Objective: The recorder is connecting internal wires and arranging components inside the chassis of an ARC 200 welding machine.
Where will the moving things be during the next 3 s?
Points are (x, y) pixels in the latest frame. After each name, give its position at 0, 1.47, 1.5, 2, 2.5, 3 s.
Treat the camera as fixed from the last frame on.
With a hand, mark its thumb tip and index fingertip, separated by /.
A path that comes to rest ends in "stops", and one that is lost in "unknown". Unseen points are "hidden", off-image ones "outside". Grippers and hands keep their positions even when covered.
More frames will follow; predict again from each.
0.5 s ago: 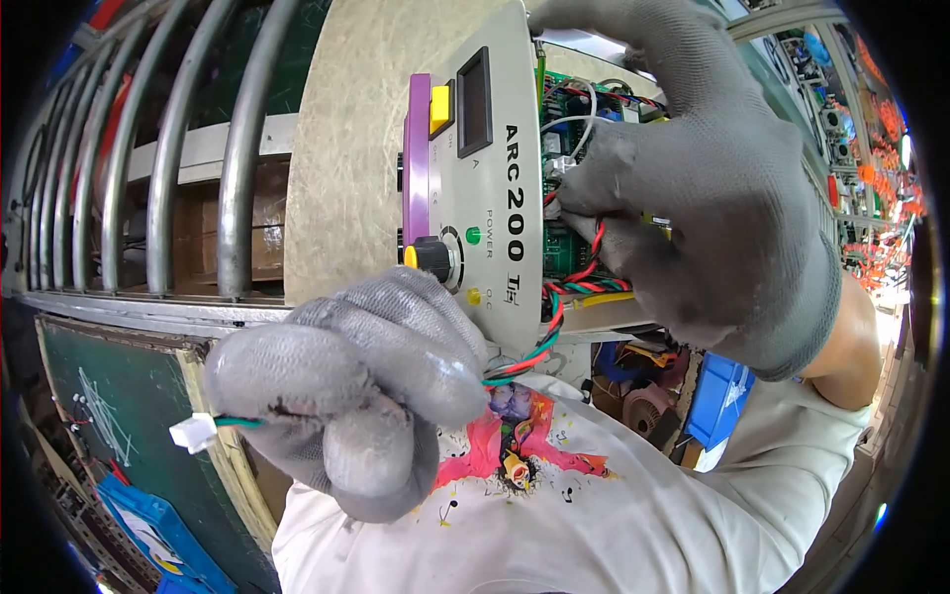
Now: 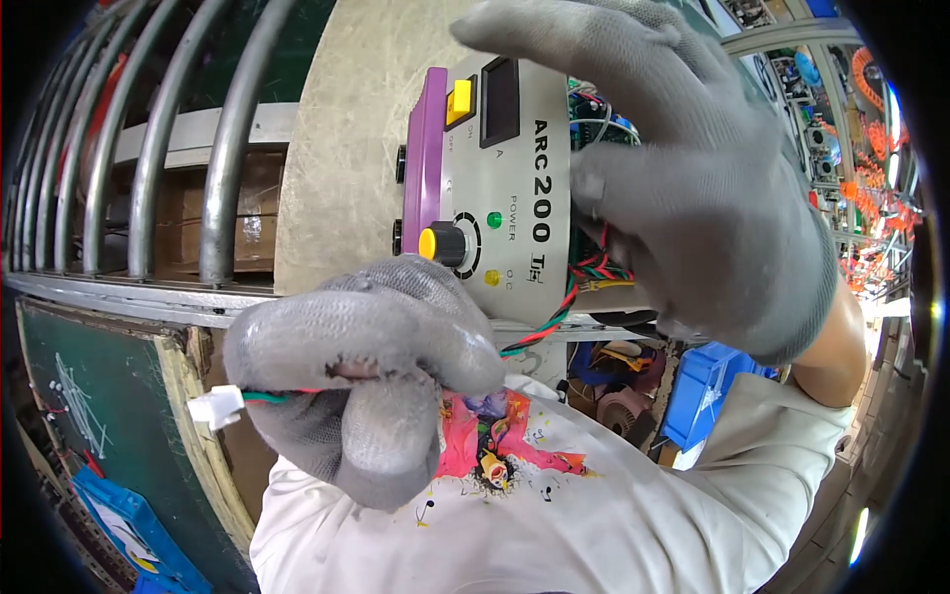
ARC 200 welding machine chassis: (542, 186) (542, 186) (542, 186) (542, 186) (542, 186) (583, 207)
twisted red and green wire with white connector: (520, 345) (526, 91) (520, 94) (536, 132) (576, 182) (693, 233)
left hand: (422, 414)/(375, 296) (525, 149)/(503, 66) (521, 148)/(503, 64) (535, 237)/(555, 83) (565, 293)/(553, 191) (558, 332)/(501, 113)
right hand: (573, 219)/(527, 202) (696, 99)/(685, 77) (682, 103)/(660, 84) (620, 107)/(620, 103) (610, 142)/(583, 111) (643, 125)/(622, 97)

